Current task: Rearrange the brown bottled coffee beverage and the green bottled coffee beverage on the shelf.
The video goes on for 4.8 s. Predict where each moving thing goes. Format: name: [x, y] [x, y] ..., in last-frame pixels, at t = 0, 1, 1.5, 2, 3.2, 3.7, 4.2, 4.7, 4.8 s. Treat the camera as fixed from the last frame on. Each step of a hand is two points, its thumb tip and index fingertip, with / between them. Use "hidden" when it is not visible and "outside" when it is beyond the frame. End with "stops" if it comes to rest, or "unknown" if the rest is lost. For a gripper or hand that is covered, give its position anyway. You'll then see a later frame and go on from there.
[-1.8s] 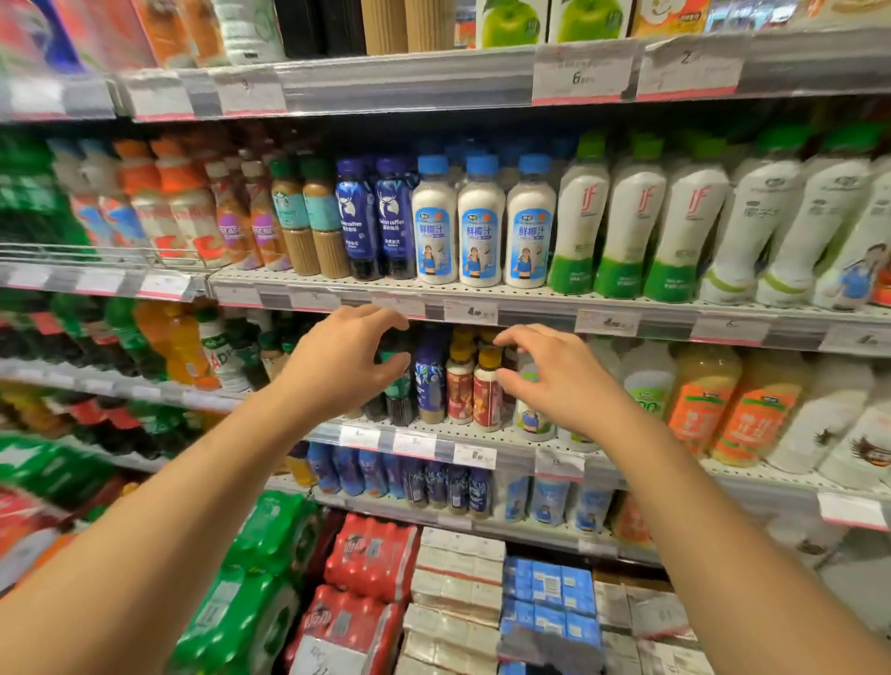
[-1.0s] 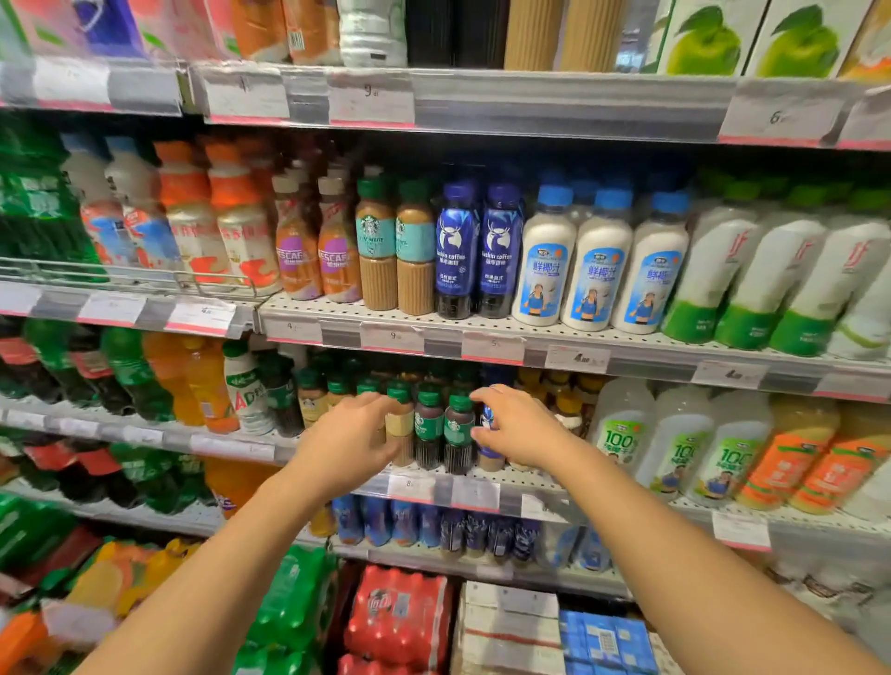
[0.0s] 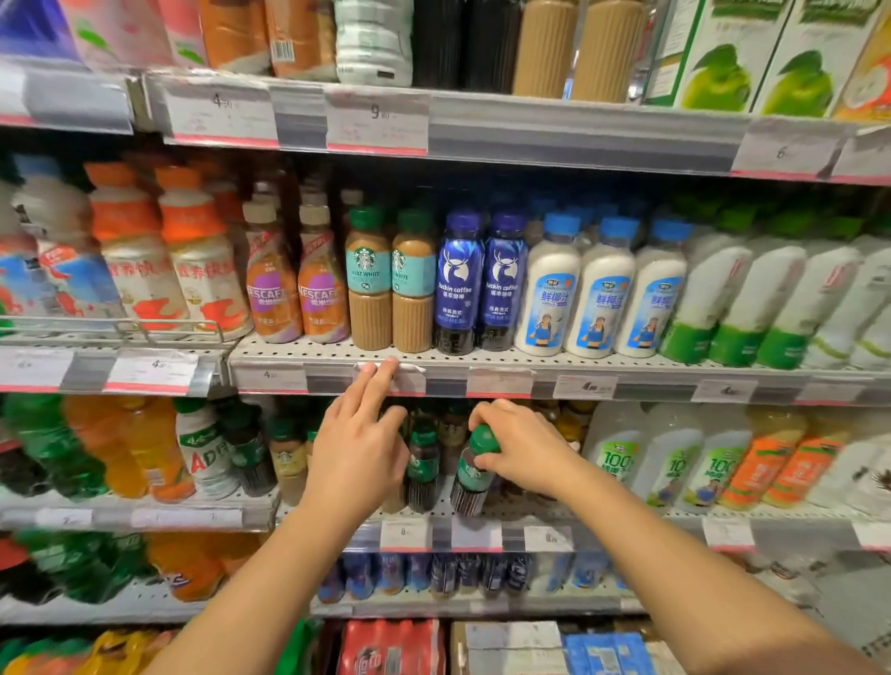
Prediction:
dark Starbucks Americano bottle with green label: [475, 473] [590, 259] [687, 92] [736, 68] [591, 33] [591, 36] outside stops
brown Starbucks coffee bottle with yellow label: [610, 49] [610, 49] [599, 32] [607, 10] [429, 22] [459, 66] [568, 75] [605, 194] [603, 248]
left hand: [395, 447]/[394, 430] [576, 30]/outside outside outside outside outside outside outside [629, 79]/[607, 90]
right hand: [472, 462]/[472, 430] [642, 149]/[628, 111] outside outside outside outside outside [629, 184]/[623, 121] [621, 255]/[618, 178]

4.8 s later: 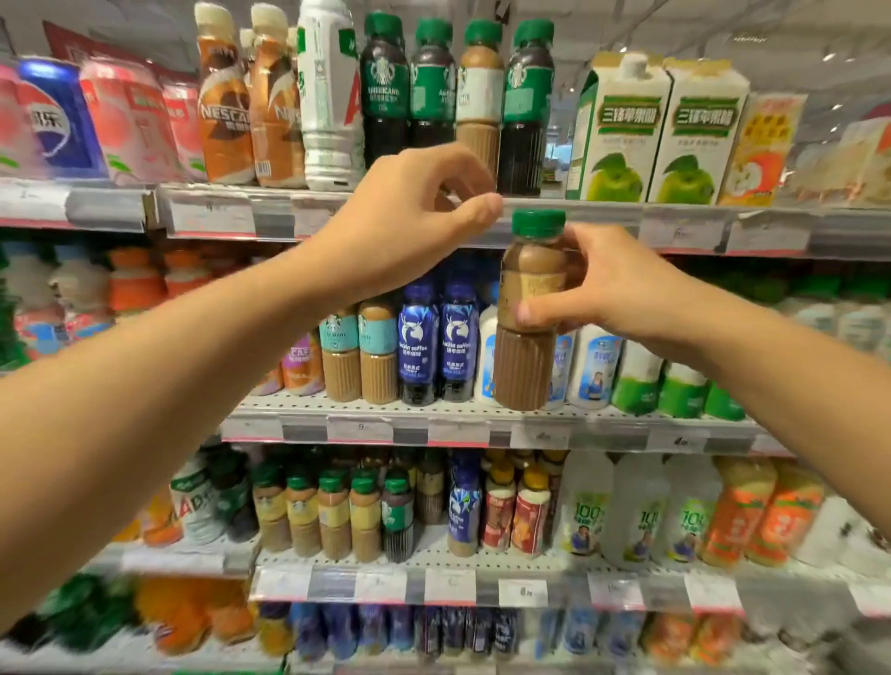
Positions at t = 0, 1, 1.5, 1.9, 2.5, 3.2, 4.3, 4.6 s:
brown Starbucks coffee bottle with yellow label: [530, 310] [467, 531] [451, 524] [412, 521] [401, 519] [398, 511] hidden hidden
dark Starbucks Americano bottle with green label: [397, 515] [393, 517] [396, 516] [333, 547] [319, 579] [312, 589] [417, 510] [473, 433]
left hand: [498, 193]/[492, 197] [401, 499]/[399, 463] [403, 506]/[400, 475] [339, 547]/[331, 509] [321, 575]/[310, 538] [312, 590]/[303, 550] [437, 481]/[423, 450] [507, 399]/[480, 371]
right hand: [517, 322]/[514, 259] [458, 540]/[472, 502] [451, 534]/[450, 488] [422, 529]/[407, 489] [398, 520]/[413, 482] [394, 518]/[407, 499] [418, 524]/[427, 474] [458, 447]/[470, 400]

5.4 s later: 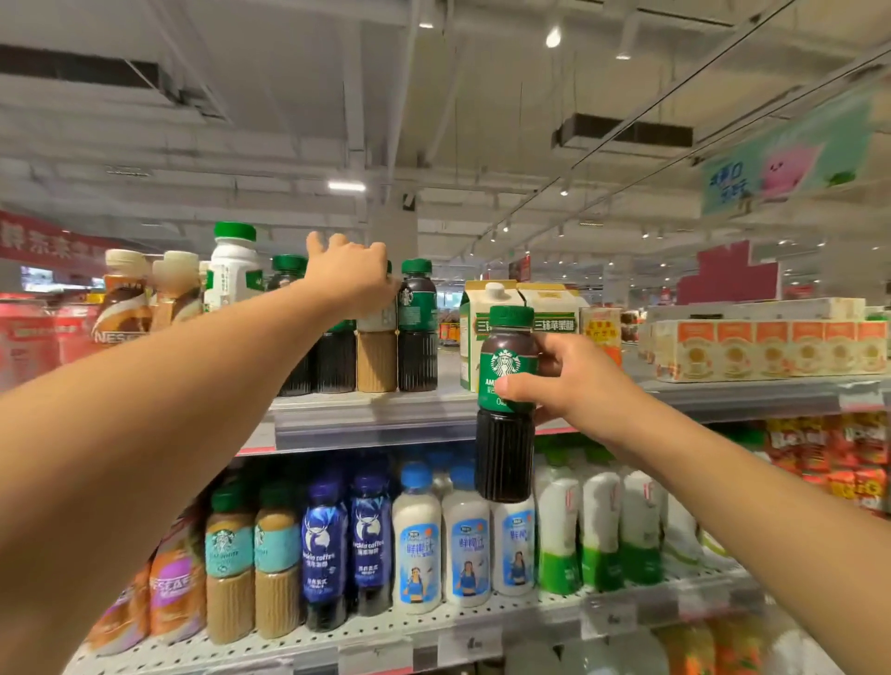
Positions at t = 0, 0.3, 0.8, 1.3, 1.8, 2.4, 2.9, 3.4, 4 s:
dark Starbucks Americano bottle with green label: [416, 327] [416, 327] [416, 327] [416, 327] [416, 327] [416, 327] [408, 327] [431, 328] [439, 319]
dark Starbucks Americano bottle with green label: [507, 405] [511, 391] [417, 309] [401, 326] [406, 326] [395, 326] stops
brown Starbucks coffee bottle with white label: [376, 334] [380, 320] [331, 458] [330, 482] [329, 484] [327, 484] [328, 484] [327, 484] [339, 477]
left hand: [400, 276]/[374, 268] [410, 271]/[397, 245] [356, 381]/[352, 359] [357, 406]/[346, 385] [356, 406]/[342, 388] [355, 405]/[342, 390] [356, 405]/[341, 391] [355, 406]/[341, 390] [352, 397]/[339, 390]
right hand: [494, 388]/[498, 360] [492, 375]/[496, 345] [377, 296]/[393, 266] [356, 311]/[390, 283] [366, 375]/[407, 364] [368, 371]/[397, 378] [407, 279]/[412, 272] [405, 297]/[411, 262] [349, 404]/[362, 371]

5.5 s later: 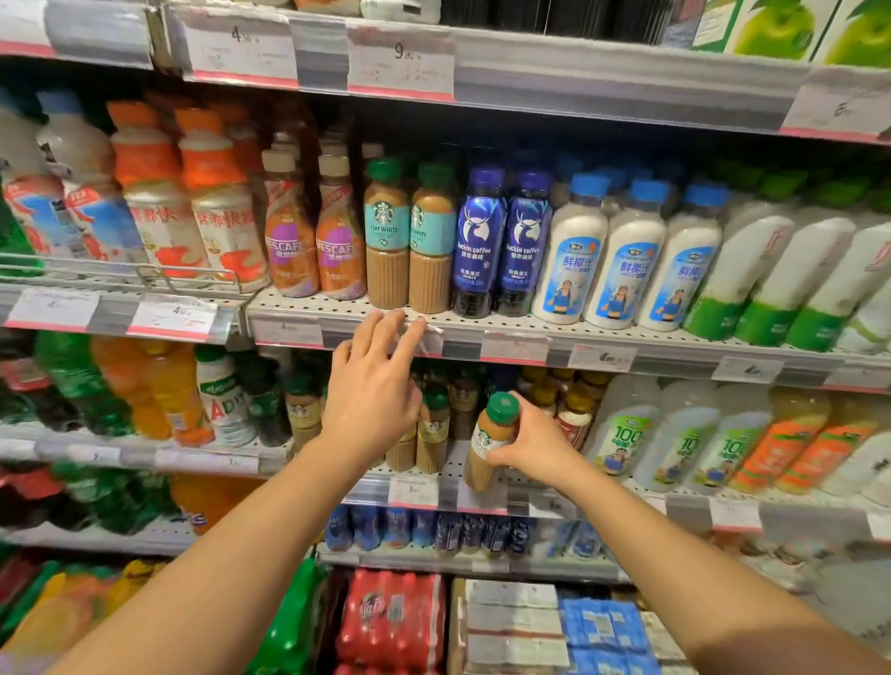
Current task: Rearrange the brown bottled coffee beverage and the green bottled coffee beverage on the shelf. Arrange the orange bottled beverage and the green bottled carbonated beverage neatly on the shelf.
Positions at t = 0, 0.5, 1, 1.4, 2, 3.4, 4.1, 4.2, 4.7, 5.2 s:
brown Starbucks coffee bottle with white label: [490, 443] [471, 445] [465, 440] [465, 433] [463, 431] stops
white AD calcium milk bottle with green cap: [401, 11] [401, 11] [401, 11] [401, 11] [401, 11] [401, 11] outside outside outside [488, 311]
left hand: [409, 386]/[417, 325] [403, 355]/[409, 316] [404, 355]/[410, 319] [404, 354]/[409, 318] [405, 355]/[409, 321] [386, 47]/outside [369, 104]/[322, 11] [369, 103]/[323, 9] [348, 91]/[326, 6] [326, 405]/[326, 381]
right hand: [487, 459]/[490, 421] [471, 455]/[474, 428] [448, 425]/[476, 410] [457, 412]/[476, 389] [460, 414]/[472, 384] outside outside outside outside [452, 276]/[504, 201]

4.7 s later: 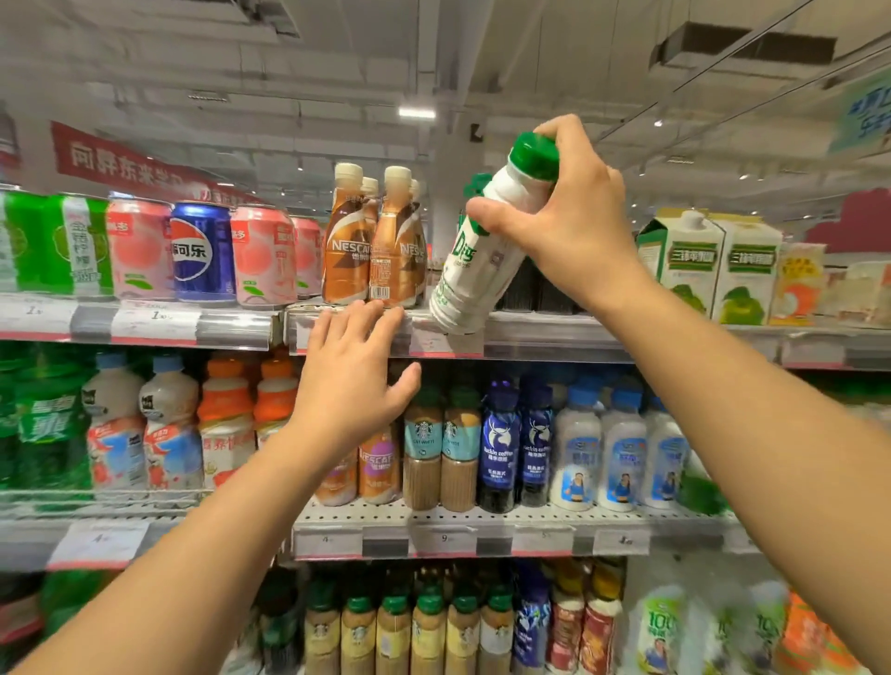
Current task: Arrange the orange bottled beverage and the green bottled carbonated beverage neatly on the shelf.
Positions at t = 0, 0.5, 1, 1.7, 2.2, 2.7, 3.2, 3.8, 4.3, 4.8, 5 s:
white AD calcium milk bottle with green cap: [490, 237] [537, 541] outside outside outside outside [240, 636] [251, 620] [260, 602] stops
dark Starbucks Americano bottle with green label: [280, 623] [280, 623] [280, 623] [280, 623] [271, 642] outside outside outside outside outside outside
left hand: [416, 364]/[397, 309] [395, 632]/[385, 601] outside [268, 601]/[283, 572] [264, 634]/[264, 603] outside outside outside outside outside/[250, 648] [318, 655]/[329, 599]
right hand: [470, 202]/[528, 160] [519, 509]/[541, 440] outside/[471, 645] outside/[411, 664] outside/[397, 659] [296, 658]/[305, 627] [268, 616]/[287, 571] [280, 589]/[293, 560] [271, 601]/[294, 569] outside outside/[311, 654]

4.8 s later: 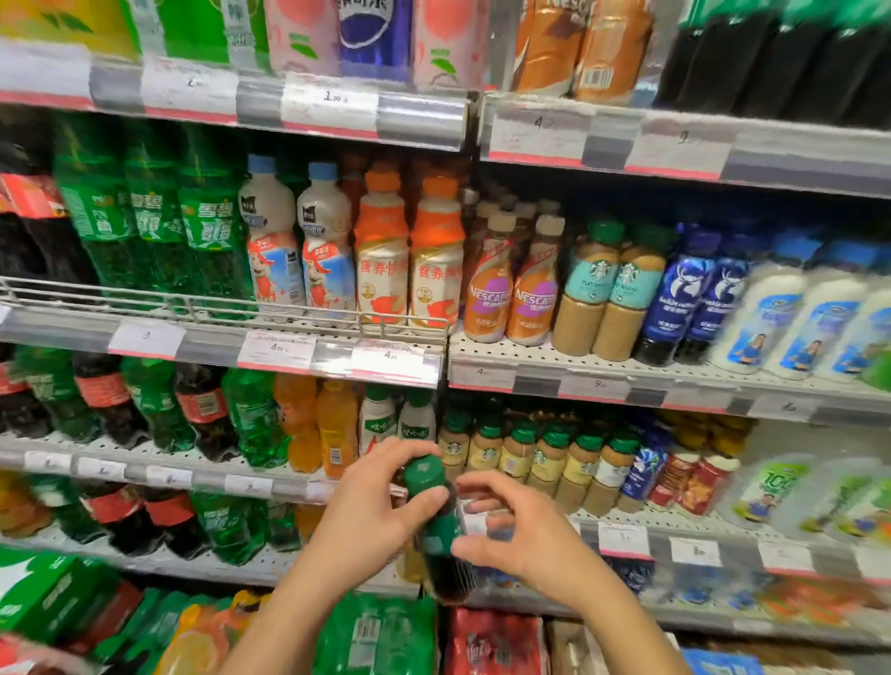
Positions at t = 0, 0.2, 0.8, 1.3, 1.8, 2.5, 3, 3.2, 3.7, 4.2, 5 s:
dark Starbucks Americano bottle with green label: [794, 61] [794, 61] [794, 61] [794, 61] [794, 61] [794, 61] [794, 61] [794, 61] [794, 61] [794, 61] [842, 33]
dark Starbucks Americano bottle with green label: [440, 529] [520, 505] [793, 222] outside outside outside outside stops
dark Starbucks Americano bottle with green label: [692, 53] [692, 53] [692, 53] [692, 53] [692, 53] [692, 53] [692, 53] [692, 53] [693, 42] [688, 43] [715, 29]
dark Starbucks Americano bottle with green label: [738, 57] [738, 57] [738, 57] [738, 57] [738, 57] [738, 57] [738, 57] [738, 57] [748, 47] [768, 34] [795, 17]
left hand: [445, 488]/[446, 452] [526, 465]/[533, 420] [644, 178]/[643, 107] [594, 202]/[588, 122] [594, 202]/[589, 126] [594, 204]/[589, 129] [614, 173]/[603, 117] [683, 57]/[703, 31] outside outside outside
right hand: [447, 545]/[454, 485] [494, 523]/[504, 464] [759, 227]/[770, 177] outside outside [660, 52]/[695, 75] [741, 19]/[748, 56] outside outside outside outside

